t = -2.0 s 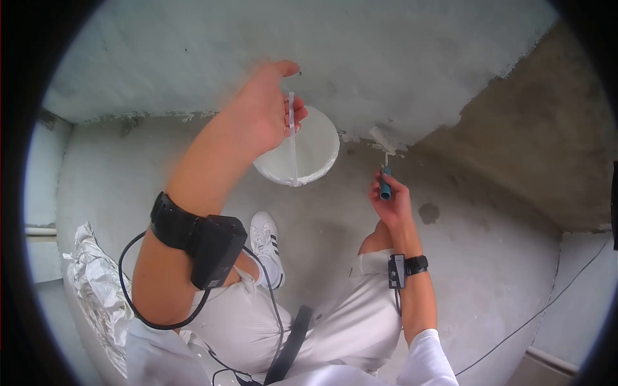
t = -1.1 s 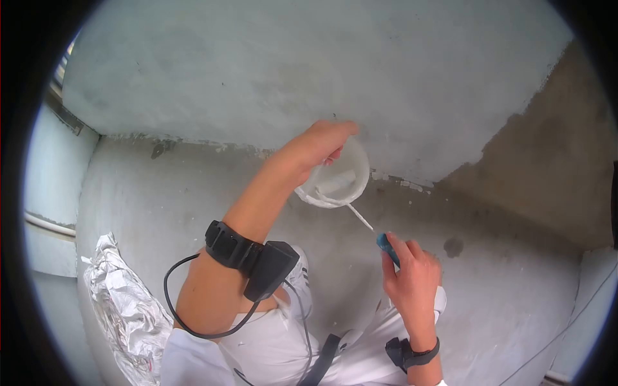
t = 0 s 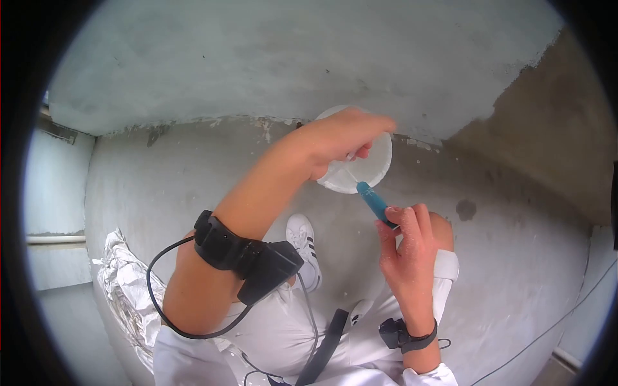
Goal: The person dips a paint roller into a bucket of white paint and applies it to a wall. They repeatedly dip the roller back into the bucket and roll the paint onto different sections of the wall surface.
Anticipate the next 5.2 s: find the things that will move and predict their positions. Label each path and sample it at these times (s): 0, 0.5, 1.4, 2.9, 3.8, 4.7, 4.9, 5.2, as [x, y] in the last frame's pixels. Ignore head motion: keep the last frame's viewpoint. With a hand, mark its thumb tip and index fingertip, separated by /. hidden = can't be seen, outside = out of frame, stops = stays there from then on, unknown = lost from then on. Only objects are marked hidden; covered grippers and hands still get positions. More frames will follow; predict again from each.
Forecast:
white plastic paint bucket: [353, 159] [359, 145] [363, 147] [377, 159] [349, 154] [349, 115] [341, 119] [333, 112]
small paint roller with blue handle: [358, 183] [366, 185] [372, 179] [405, 203] [355, 193] [372, 192] [368, 193] [417, 161]
left hand: [392, 128]/[376, 146] [358, 112]/[354, 120] [358, 106]/[360, 114] [398, 105]/[394, 118] [373, 107]/[372, 116] [353, 62]/[352, 71] [343, 64]/[340, 74] [329, 55]/[329, 69]
right hand: [384, 225]/[391, 215] [382, 231]/[392, 219] [394, 223]/[406, 210] [453, 228]/[468, 228] [369, 221]/[371, 230] [391, 262]/[393, 258] [391, 261]/[389, 258] [438, 238]/[430, 234]

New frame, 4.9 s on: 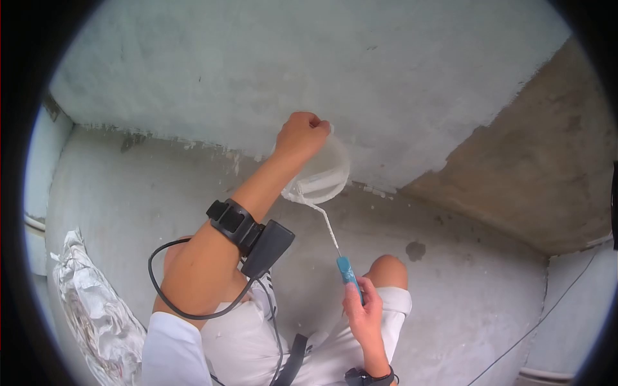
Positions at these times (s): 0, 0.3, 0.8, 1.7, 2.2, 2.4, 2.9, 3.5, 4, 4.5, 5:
white plastic paint bucket: [316, 170] [312, 164] [315, 156] [325, 157] [330, 156] [318, 164] [303, 169] [338, 168] [338, 162] [327, 167] [325, 171]
small paint roller with blue handle: [331, 232] [373, 210] [470, 172] [468, 185] [437, 194] [419, 203] [399, 210] [440, 198] [507, 152] [558, 98] hidden
left hand: [325, 125]/[321, 132] [318, 117]/[314, 127] [323, 114]/[318, 124] [329, 117]/[325, 127] [320, 119]/[317, 130] [305, 127]/[300, 137] [285, 138]/[279, 150] [320, 128]/[316, 139] [336, 124]/[333, 132] [332, 128]/[329, 135] [328, 135]/[325, 142]
right hand: [349, 286]/[346, 284] [387, 266]/[380, 264] [473, 223]/[460, 227] [468, 222]/[458, 227] [437, 218]/[428, 223] [419, 224]/[415, 231] [399, 222]/[394, 231] [440, 217]/[432, 230] [505, 183]/[493, 201] [559, 131]/[548, 153] unknown

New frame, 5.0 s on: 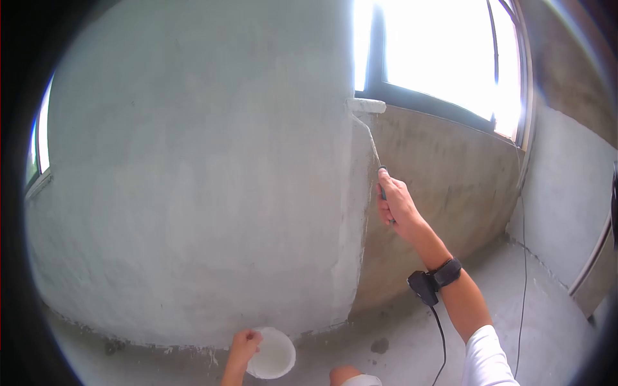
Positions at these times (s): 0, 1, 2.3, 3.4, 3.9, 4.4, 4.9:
white plastic paint bucket: [270, 353] [282, 358] [285, 355] [286, 362] [284, 361] [279, 360] [271, 358]
small paint roller with blue handle: [374, 146] [349, 312] [349, 324] [347, 332] [343, 331] [342, 316] [324, 332]
left hand: [260, 335]/[261, 338] [266, 347]/[267, 350] [268, 349]/[268, 353] [269, 357]/[270, 360] [268, 359]/[269, 363] [267, 353]/[267, 358] [261, 354]/[261, 359]
right hand: [383, 169]/[381, 192] [355, 327]/[355, 339] [354, 334]/[356, 346] [351, 341]/[354, 350] [349, 341]/[353, 350] [354, 327]/[357, 338] [329, 339]/[332, 348]

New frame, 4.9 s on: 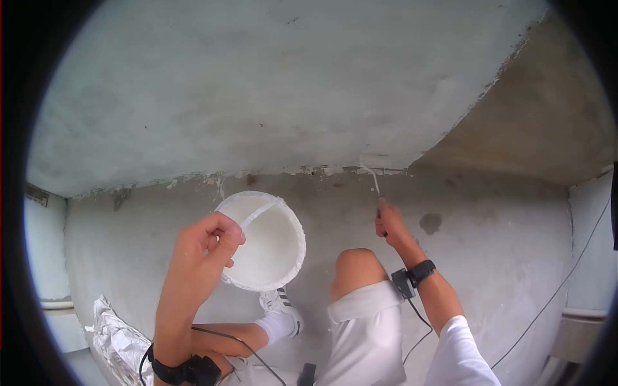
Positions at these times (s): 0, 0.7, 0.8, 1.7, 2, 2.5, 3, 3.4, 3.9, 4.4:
white plastic paint bucket: [260, 241] [251, 262] [253, 264] [195, 290] [202, 267] [206, 278] [180, 279] [188, 283] [192, 285] [195, 286]
small paint roller with blue handle: [377, 183] [380, 199] [391, 204] [345, 176] [418, 183] [361, 166] [258, 163] [324, 170] [309, 173] [275, 171]
left hand: [238, 230]/[240, 240] [241, 255]/[240, 260] [243, 252]/[243, 257] [232, 299]/[233, 306] [229, 286]/[229, 295] [231, 283]/[231, 291] [193, 274]/[203, 283] [203, 278]/[209, 285] [212, 279]/[215, 293] [211, 287]/[216, 297]
right hand: [380, 198]/[378, 214] [389, 223]/[391, 234] [401, 229]/[405, 238] [363, 197]/[375, 199] [425, 215]/[430, 222] [376, 198]/[388, 197] [280, 175]/[294, 169] [346, 194]/[359, 189] [334, 193]/[348, 191] [299, 191]/[315, 193]

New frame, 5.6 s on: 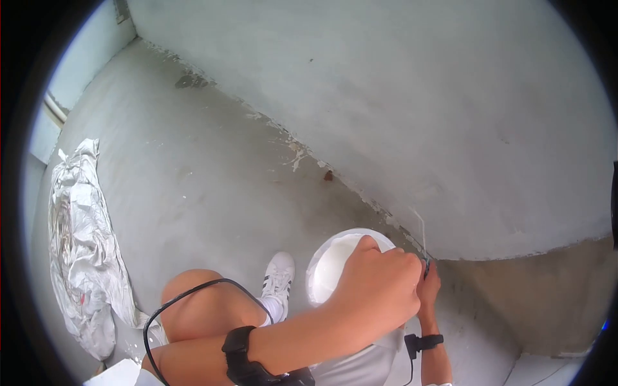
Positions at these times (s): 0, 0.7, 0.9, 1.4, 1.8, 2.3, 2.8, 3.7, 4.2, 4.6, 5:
white plastic paint bucket: [348, 268] [275, 199] [280, 188] [416, 312] [437, 330] [438, 305] [425, 302] [434, 298] [444, 297] [446, 321] [443, 301]
small paint roller with blue handle: [423, 234] [331, 131] [349, 146] [461, 268] [480, 306] [486, 246] [432, 273] [429, 271] [480, 294] [553, 313] [556, 281]
left hand: [414, 280]/[398, 286] [319, 203]/[310, 215] [326, 196]/[317, 206] [430, 286]/[413, 284] [459, 310]/[442, 308] [457, 282]/[436, 282] [428, 282]/[415, 284] [447, 273]/[427, 278] [464, 272]/[443, 274] [476, 287]/[458, 285] [467, 273]/[448, 274]
right hand: [423, 263]/[424, 268] [340, 151]/[350, 155] [362, 169]/[373, 172] [459, 296]/[463, 301] [471, 331]/[471, 337] [475, 277]/[464, 283] [423, 290]/[412, 298] [424, 282]/[414, 290] [474, 311]/[466, 322] [544, 334]/[527, 349] [531, 303]/[519, 315]

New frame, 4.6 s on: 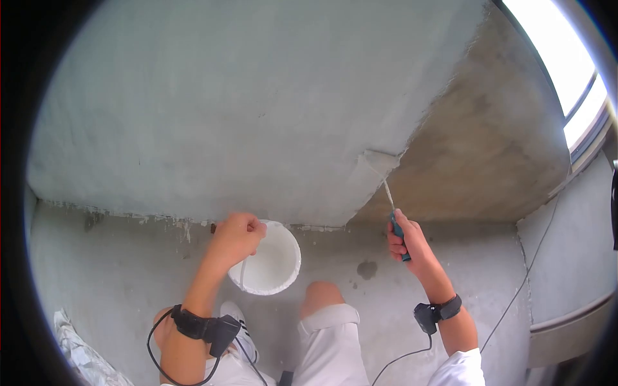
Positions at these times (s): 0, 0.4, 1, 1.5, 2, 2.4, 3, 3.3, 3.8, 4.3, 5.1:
white plastic paint bucket: [267, 258] [259, 249] [258, 250] [251, 247] [257, 254] [259, 253] stops
small paint roller with blue handle: [388, 192] [377, 170] [342, 227] [348, 215] [403, 172] [413, 136] [380, 131] [350, 198] [332, 226] [360, 192] [338, 170]
left hand: [263, 229]/[258, 236] [256, 226]/[251, 234] [252, 225]/[248, 233] [251, 223]/[246, 231] [255, 227]/[250, 233] stops
right hand: [398, 210]/[394, 231] [364, 202]/[367, 215] [332, 253]/[336, 258] [355, 220]/[360, 225] [411, 195]/[404, 212] [408, 167]/[401, 181] [354, 160]/[358, 174] [339, 222]/[341, 230] [332, 243]/[337, 248] [360, 212]/[365, 223] [324, 196]/[330, 197]

